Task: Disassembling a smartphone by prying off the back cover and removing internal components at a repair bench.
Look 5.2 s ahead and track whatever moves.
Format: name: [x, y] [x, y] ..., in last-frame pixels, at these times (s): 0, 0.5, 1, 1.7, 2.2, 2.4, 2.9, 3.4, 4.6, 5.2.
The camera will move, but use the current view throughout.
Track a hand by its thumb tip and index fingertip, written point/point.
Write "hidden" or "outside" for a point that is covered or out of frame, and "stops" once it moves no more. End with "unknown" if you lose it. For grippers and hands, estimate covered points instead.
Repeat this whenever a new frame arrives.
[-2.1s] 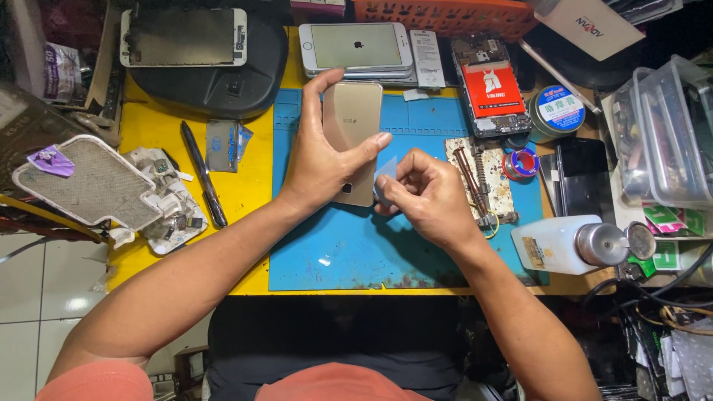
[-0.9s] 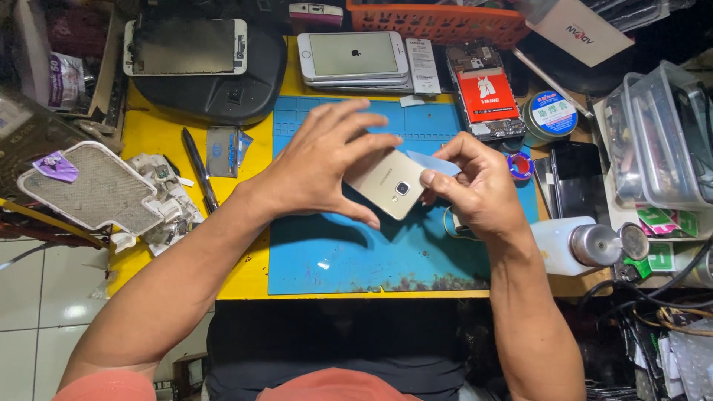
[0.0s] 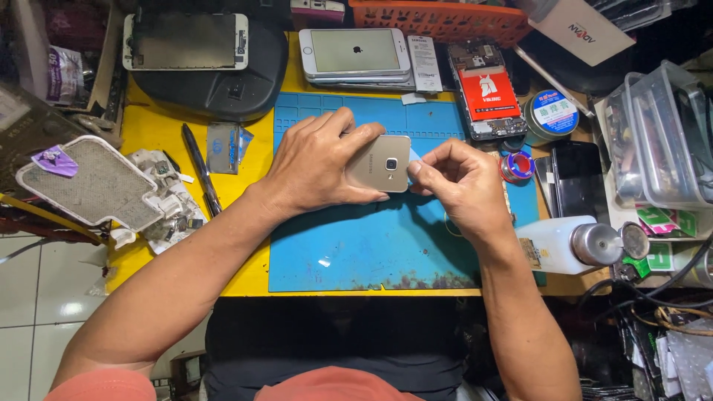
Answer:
gold Samsung phone body: [356, 159] [357, 159] [363, 168] [360, 149] [357, 145] [357, 146] [363, 153] [362, 158] [346, 135] [344, 132]
gold phone back cover with black inner side: [356, 159] [357, 159] [363, 168] [360, 149] [357, 145] [357, 146] [363, 153] [357, 158] [336, 138] [335, 136]
light blue plastic pry pick: [414, 159] [417, 153] [419, 113] [409, 136] [401, 149] [399, 154] [401, 159] [394, 163] [379, 183] [376, 189]
left hand: [384, 197]/[380, 133] [395, 194]/[377, 125] [353, 105]/[404, 164] [341, 91]/[395, 136] [343, 93]/[384, 114] [343, 98]/[382, 112] [365, 119]/[360, 75] [378, 134]/[352, 87] [350, 94]/[318, 76] [345, 93]/[309, 71]
right hand: [410, 166]/[417, 166] [402, 163]/[412, 161] [412, 119]/[417, 114] [409, 136]/[410, 133] [398, 151]/[399, 145] [392, 155]/[393, 144] [386, 160]/[391, 149] [377, 163]/[383, 152] [366, 189]/[370, 176] [368, 196]/[372, 179]

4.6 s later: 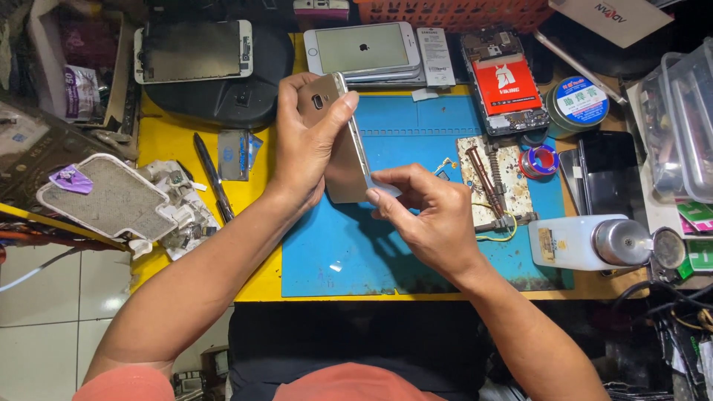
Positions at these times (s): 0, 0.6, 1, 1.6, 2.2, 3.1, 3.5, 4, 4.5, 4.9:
gold Samsung phone body: [350, 139] [348, 136] [347, 133] [345, 133] [345, 132] [346, 135] [341, 138] [351, 129] [353, 131] [363, 146]
gold phone back cover with black inner side: [340, 143] [339, 140] [339, 139] [336, 137] [335, 137] [336, 139] [333, 140] [333, 142] [330, 143] [342, 166]
light blue plastic pry pick: [384, 188] [382, 194] [382, 197] [369, 198] [369, 198] hidden hidden [370, 197] [372, 171] [373, 143]
left hand: [350, 98]/[320, 80] [345, 97]/[310, 75] [341, 95]/[311, 79] [335, 96]/[312, 80] [331, 95]/[313, 79] [326, 90]/[318, 99] [321, 90]/[317, 107] [318, 91]/[313, 98] [316, 94]/[318, 98] [342, 108]/[345, 91]
right hand: [371, 195]/[375, 181] [373, 202]/[377, 184] [373, 199]/[383, 204] [360, 208]/[365, 212] [359, 206]/[368, 217] [356, 209]/[367, 212] [355, 207]/[366, 212] [360, 199]/[370, 206] [370, 200]/[369, 202] [388, 160]/[387, 153]

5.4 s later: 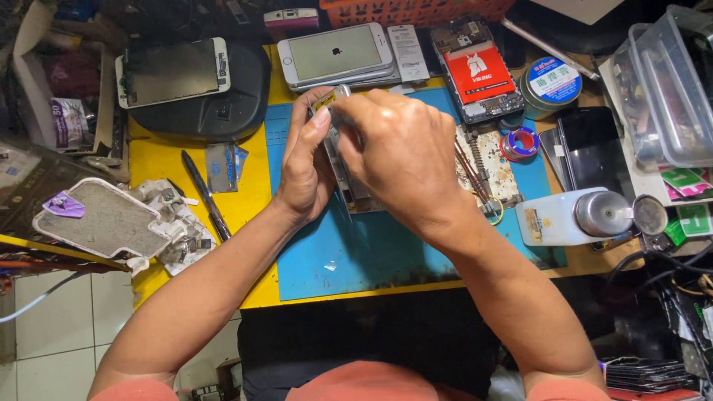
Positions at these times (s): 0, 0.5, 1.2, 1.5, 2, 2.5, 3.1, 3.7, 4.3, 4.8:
gold Samsung phone body: [340, 156] [344, 104] [345, 123] [347, 141] [349, 146] [337, 138] [391, 93] [380, 107] [371, 111] [348, 140]
gold phone back cover with black inner side: [333, 169] [344, 163] [322, 163] [318, 166] [313, 169] [238, 174] [247, 161] [262, 177] [258, 200] [258, 200]
left hand: [325, 116]/[330, 93] [321, 117]/[332, 97] [325, 120]/[334, 99] [324, 117]/[331, 99] [318, 115]/[328, 97] [296, 102]/[328, 99] [273, 84]/[312, 75] [294, 120]/[287, 102] [300, 100]/[287, 100] [343, 126]/[343, 131]
right hand: [342, 121]/[342, 108] [331, 125]/[346, 133] [333, 146]/[341, 145] [345, 169]/[349, 171] [362, 211]/[351, 196] [386, 209]/[388, 195] [405, 120]/[406, 93] [392, 131]/[394, 104] [386, 138]/[387, 112] [385, 221]/[380, 194]

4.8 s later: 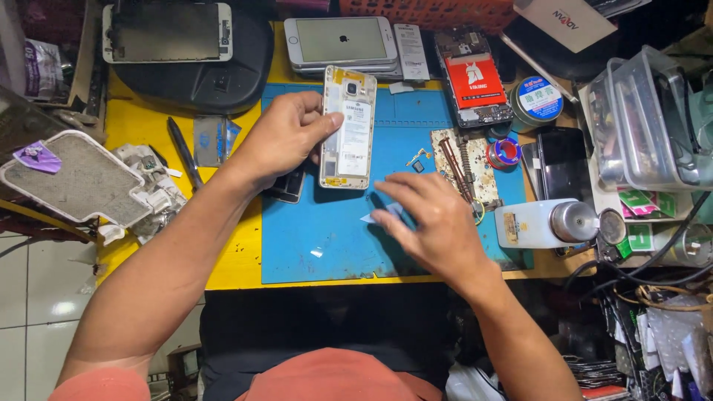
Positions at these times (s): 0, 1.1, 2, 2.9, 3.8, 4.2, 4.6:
gold Samsung phone body: [348, 128] [350, 155] [353, 166] [349, 171] stops
small brown precision screwdriver: [455, 167] hidden [445, 152] [376, 78] [354, 85] [345, 86] [343, 86]
tiny square phone component: [418, 166] [402, 139] [402, 137] hidden hidden hidden hidden
left hand: [345, 114]/[343, 119] [345, 145]/[336, 115] [344, 157]/[340, 109] [347, 148]/[333, 92] [342, 146]/[335, 83] stops
right hand: [376, 212]/[374, 185] [411, 139]/[401, 134] [449, 157]/[449, 140] [392, 73]/[404, 28] [371, 78]/[377, 41] [357, 83]/[361, 47] [353, 85]/[355, 51]

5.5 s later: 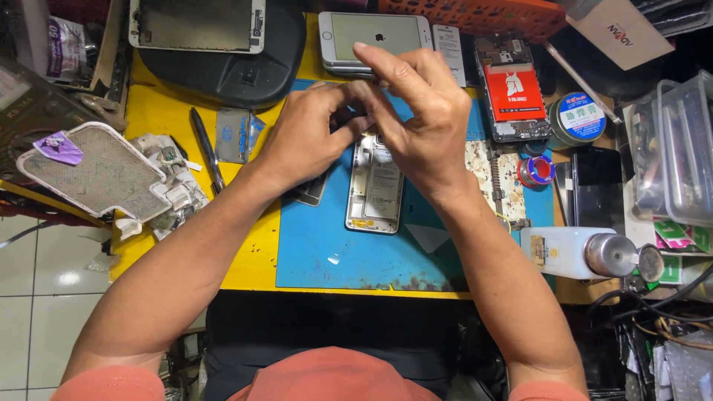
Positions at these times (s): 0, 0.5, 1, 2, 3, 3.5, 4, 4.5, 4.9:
small brown precision screwdriver: [368, 98] [375, 90] [377, 96] [376, 95] [383, 97] [378, 102] [375, 103] [375, 104] [386, 126]
left hand: [365, 122]/[363, 112] [375, 114]/[365, 100] [355, 117]/[363, 98] [348, 123]/[366, 97] [355, 125]/[371, 95] [354, 125]/[369, 97] [352, 126]/[369, 98] [354, 129]/[370, 101] [351, 131]/[368, 104]
right hand: [359, 83]/[359, 45] [371, 82]/[380, 38] [381, 85]/[373, 50] [379, 93]/[373, 51] [385, 91]/[386, 54] [382, 94]/[383, 58] [381, 96]/[377, 58] [381, 99]/[374, 58] [394, 119]/[397, 78]

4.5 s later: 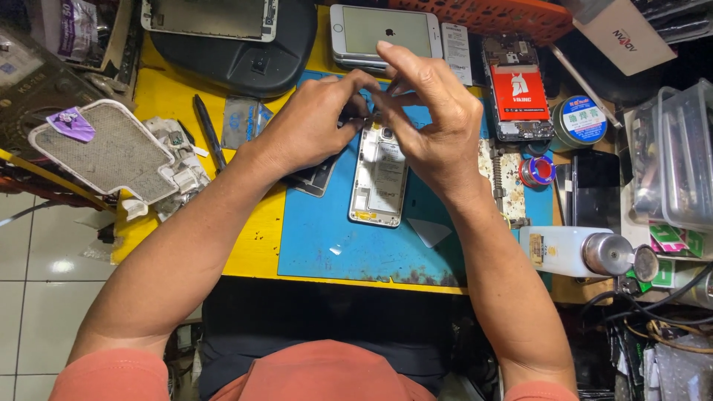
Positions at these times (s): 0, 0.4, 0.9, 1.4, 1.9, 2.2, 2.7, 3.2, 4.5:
small brown precision screwdriver: [385, 95] [396, 117] [381, 134] [376, 137] [371, 132] [383, 121] [370, 130] [381, 131] [385, 170]
left hand: [362, 120]/[378, 93] [358, 122]/[376, 96] [364, 132]/[378, 102] [364, 130]/[376, 105] [358, 151]/[379, 138] [392, 144]/[386, 136] [380, 153]/[373, 142] [356, 182]/[376, 117] [360, 202]/[387, 116]
right hand: [391, 90]/[387, 48] [403, 110]/[410, 68] [382, 128]/[383, 93] [380, 129]/[376, 99] [383, 127]/[359, 94] [394, 125]/[379, 87] [365, 123]/[371, 105] [389, 128]/[377, 89] [389, 167]/[401, 130]

